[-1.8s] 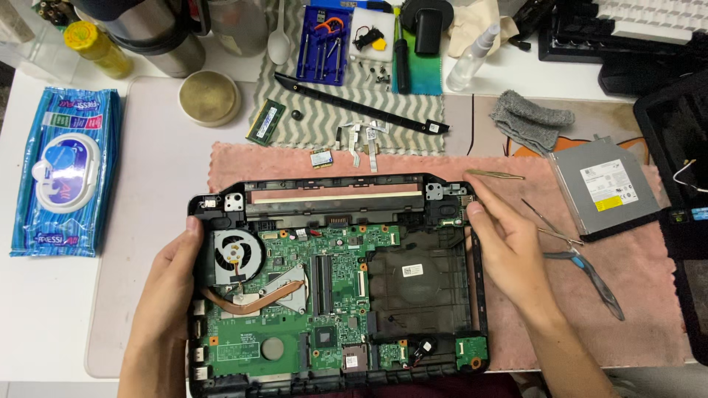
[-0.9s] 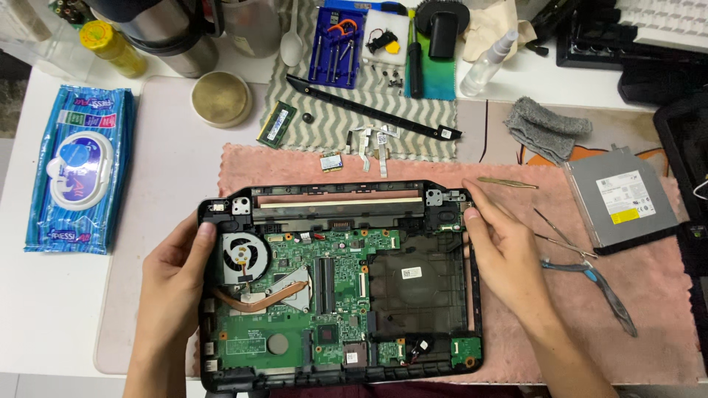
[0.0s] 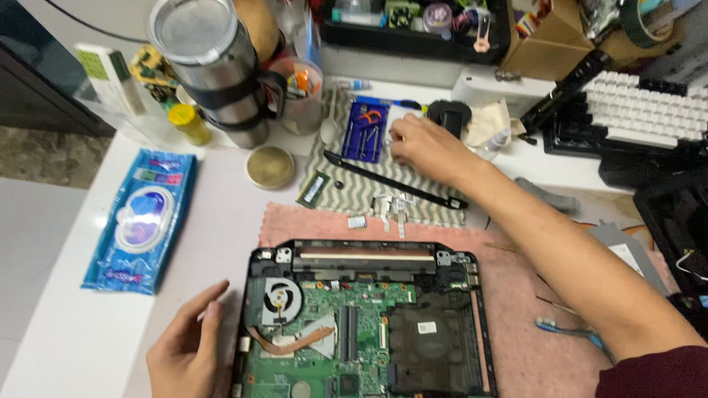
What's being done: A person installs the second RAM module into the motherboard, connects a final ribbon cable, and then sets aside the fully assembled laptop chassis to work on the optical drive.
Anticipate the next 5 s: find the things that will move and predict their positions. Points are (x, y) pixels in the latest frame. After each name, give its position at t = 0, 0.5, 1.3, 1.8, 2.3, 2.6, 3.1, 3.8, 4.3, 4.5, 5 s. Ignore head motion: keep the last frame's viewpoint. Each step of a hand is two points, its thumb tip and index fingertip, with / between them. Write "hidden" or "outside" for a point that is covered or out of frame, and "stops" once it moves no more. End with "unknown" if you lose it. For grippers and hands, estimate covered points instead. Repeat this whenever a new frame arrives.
tiny thin metal piece: hidden hidden (426, 293) (416, 318) (416, 281) (416, 278) (422, 279) hidden hidden hidden hidden
left hand: (216, 308)/(225, 291) (240, 304)/(253, 289) (422, 307)/(423, 308) (411, 325)/(404, 325) (390, 303)/(382, 296) (388, 300)/(381, 295) (421, 289)/(412, 283) (424, 282)/(420, 283) (429, 285)/(411, 295) (421, 280)/(418, 282) (423, 294)/(422, 287)
right hand: (396, 169)/(406, 164) (390, 157)/(396, 155) (436, 297)/(435, 294) (424, 324)/(421, 316) (426, 282)/(424, 278) (425, 278)/(424, 276) (429, 278)/(430, 276) (455, 270)/(452, 269) (440, 295)/(435, 284) stops

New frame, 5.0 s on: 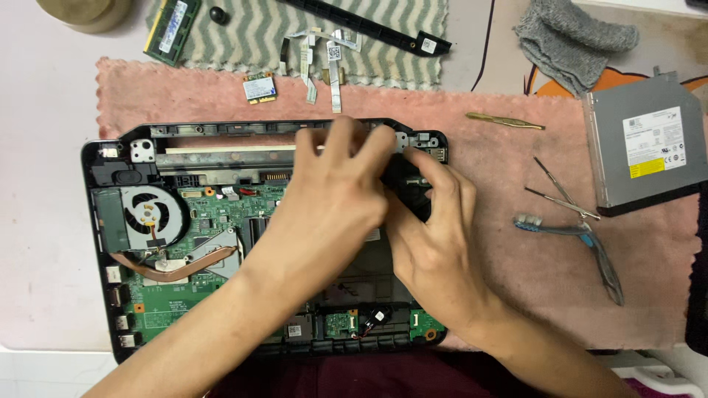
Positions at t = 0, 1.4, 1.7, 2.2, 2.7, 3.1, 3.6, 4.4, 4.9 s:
open black laptop chassis with motherboard: (271, 241) (271, 241) (288, 247) (292, 245) (290, 247) (270, 248) stops
small wireless card with white label: (260, 88) (260, 88) (260, 88) (260, 88) (260, 88) (259, 88) (272, 122) (341, 351) (325, 353)
left hand: (365, 200)/(365, 190) (102, 251)/(86, 224) (124, 262)/(124, 248) (124, 282)/(126, 266) (113, 284)/(93, 256) (158, 322)/(154, 295) (209, 332)/(211, 313) (293, 356)/(283, 354) (291, 350)/(285, 342)
right hand: (389, 211)/(379, 194) (444, 188)/(457, 144) (449, 206)/(459, 170) (434, 218)/(444, 172) (384, 141)/(382, 100) (273, 116)/(247, 86) (278, 129)/(268, 114) (355, 357)/(341, 336) (341, 359)/(329, 339)

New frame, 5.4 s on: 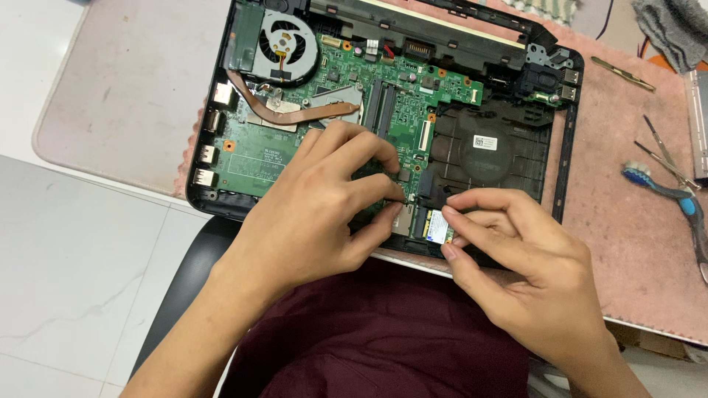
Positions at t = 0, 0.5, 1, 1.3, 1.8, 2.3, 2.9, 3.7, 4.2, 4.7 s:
left hand: (401, 211)/(393, 205) (399, 208)/(388, 203) (402, 202)/(390, 200) (402, 200)/(386, 200) (400, 201)/(389, 199) (402, 200)/(393, 199) (449, 268)/(441, 222) (449, 250)/(447, 221) (447, 251)/(443, 219) (395, 192)/(385, 165)
right hand: (448, 252)/(441, 217) (448, 245)/(446, 226) (447, 251)/(448, 235) (448, 255)/(452, 238) (450, 259)/(451, 245) (447, 249)/(444, 242) (476, 256)/(477, 245) (451, 274)/(451, 247) (455, 287)/(454, 254) (494, 216)/(494, 187)

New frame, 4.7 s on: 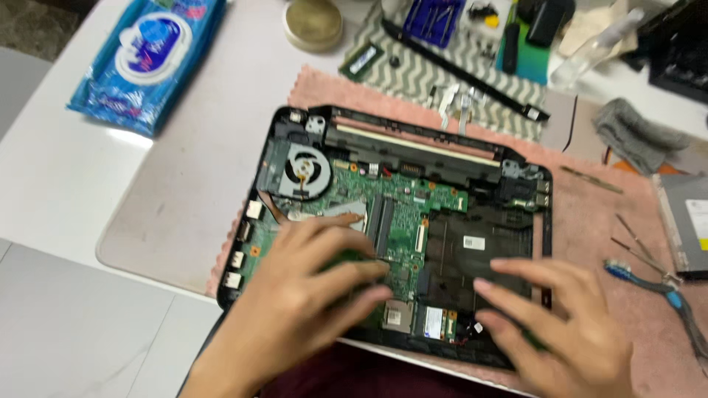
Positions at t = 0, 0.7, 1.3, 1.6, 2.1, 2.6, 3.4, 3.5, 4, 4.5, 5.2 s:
green RAM module: (362, 61) (348, 61) (332, 41) (378, 182) (425, 267) (393, 277) (388, 275) (386, 274) (382, 268) (398, 233) (379, 226)
left hand: (391, 300)/(381, 277) (230, 229)/(234, 213) (220, 225)/(221, 214) (266, 243)/(273, 232) (392, 294)/(379, 264) (367, 323)/(389, 311) (356, 306)/(374, 301) (351, 305)/(372, 298) (334, 301)/(368, 295) (343, 257)/(355, 259) (346, 242)/(343, 252)
right hand: (483, 316)/(480, 289) (360, 85)/(374, 46) (340, 84)/(341, 43) (402, 233)/(405, 178) (438, 340)/(463, 247) (444, 344)/(420, 294) (415, 338)/(405, 289) (414, 335)/(408, 285) (405, 333)/(420, 279) (413, 288)/(448, 220) (387, 271)/(414, 212)

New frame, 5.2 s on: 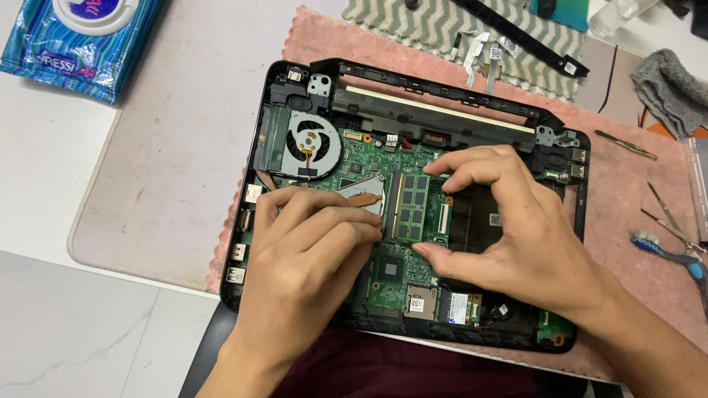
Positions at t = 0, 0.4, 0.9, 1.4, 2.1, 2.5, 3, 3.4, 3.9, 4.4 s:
left hand: (377, 230)/(375, 242) (378, 232)/(374, 243) (378, 230)/(377, 238) (376, 227)/(381, 234) (373, 224)/(379, 235) (369, 222)/(375, 229) (385, 224)/(384, 206) (391, 216)/(388, 212) (399, 210)/(401, 209) (394, 209)/(394, 214)
right hand: (417, 255)/(452, 192) (414, 253)/(423, 215) (420, 253)/(417, 220) (421, 273)/(414, 233) (407, 226)/(398, 202) (415, 224)/(410, 212) (442, 226)/(416, 209) (548, 231)/(541, 215) (606, 237)/(596, 221) (606, 229)/(593, 221)

